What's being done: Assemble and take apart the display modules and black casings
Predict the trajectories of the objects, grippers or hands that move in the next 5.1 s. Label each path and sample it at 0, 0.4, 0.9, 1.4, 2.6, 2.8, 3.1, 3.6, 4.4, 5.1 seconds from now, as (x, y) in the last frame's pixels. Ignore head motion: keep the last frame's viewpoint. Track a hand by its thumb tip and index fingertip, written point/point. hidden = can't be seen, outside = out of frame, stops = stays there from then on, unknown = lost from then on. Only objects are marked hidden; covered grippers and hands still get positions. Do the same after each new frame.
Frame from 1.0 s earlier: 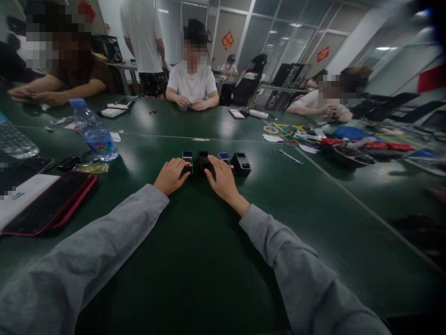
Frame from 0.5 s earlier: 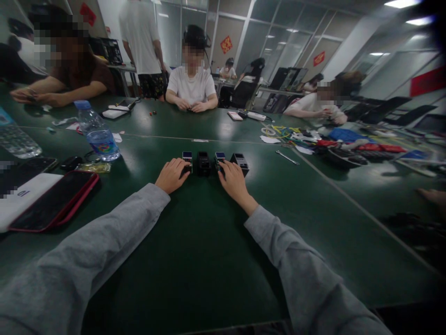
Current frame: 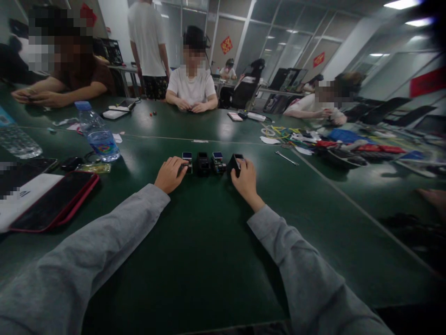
left hand: (187, 168)/(188, 164) (173, 159)/(174, 157) (173, 160)/(173, 158) (175, 160)/(175, 158) (178, 161)/(175, 162) stops

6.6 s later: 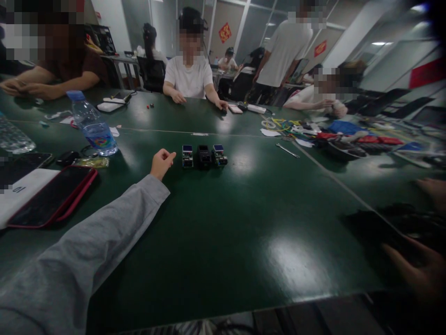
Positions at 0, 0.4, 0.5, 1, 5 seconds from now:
display module with green circuit board: (220, 154) (220, 154) (220, 154) (222, 155) (351, 201)
black casing: hidden (374, 220) (374, 220) (374, 220) (346, 205)

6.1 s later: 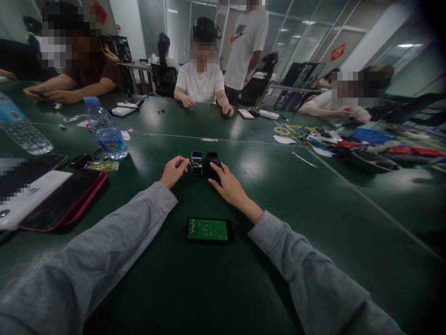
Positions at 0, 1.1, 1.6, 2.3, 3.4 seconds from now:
left hand: (189, 160)/(189, 165) (198, 174)/(197, 167) stops

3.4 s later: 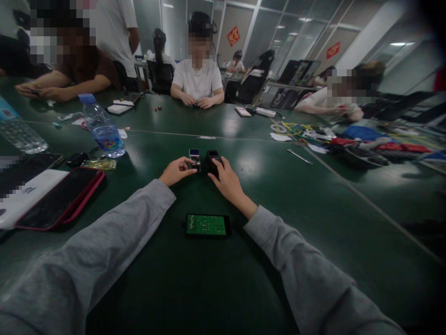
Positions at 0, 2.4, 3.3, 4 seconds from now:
display module with green circuit board: (194, 160) (194, 160) (204, 167) (206, 168)
black casing: (213, 162) hidden (387, 247) (387, 247)
left hand: (196, 171)/(194, 165) (194, 164)/(193, 164) (185, 156)/(188, 162) (185, 156)/(188, 162)
right hand: (212, 173)/(214, 159) (338, 206)/(356, 185) (206, 170)/(206, 164) (211, 167)/(213, 158)

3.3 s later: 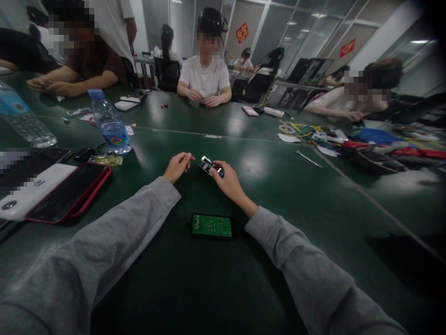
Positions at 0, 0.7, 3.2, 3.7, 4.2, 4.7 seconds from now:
black casing: (397, 255) (397, 255) (397, 255) (397, 255) (272, 198) (205, 167)

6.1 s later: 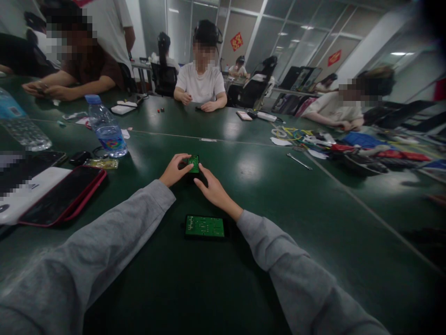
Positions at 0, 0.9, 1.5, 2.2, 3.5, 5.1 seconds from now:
black casing: (194, 167) (193, 166) (193, 167) (192, 167) (196, 167) (210, 163)
left hand: (192, 166)/(192, 157) (196, 172)/(194, 154) (197, 178)/(193, 154) (199, 177)/(195, 157) (196, 160)/(199, 158) (185, 150)/(197, 159)
right hand: (195, 180)/(198, 163) (193, 182)/(199, 163) (202, 171)/(198, 167) (198, 176)/(197, 168) (195, 175)/(202, 156) (191, 178)/(188, 168)

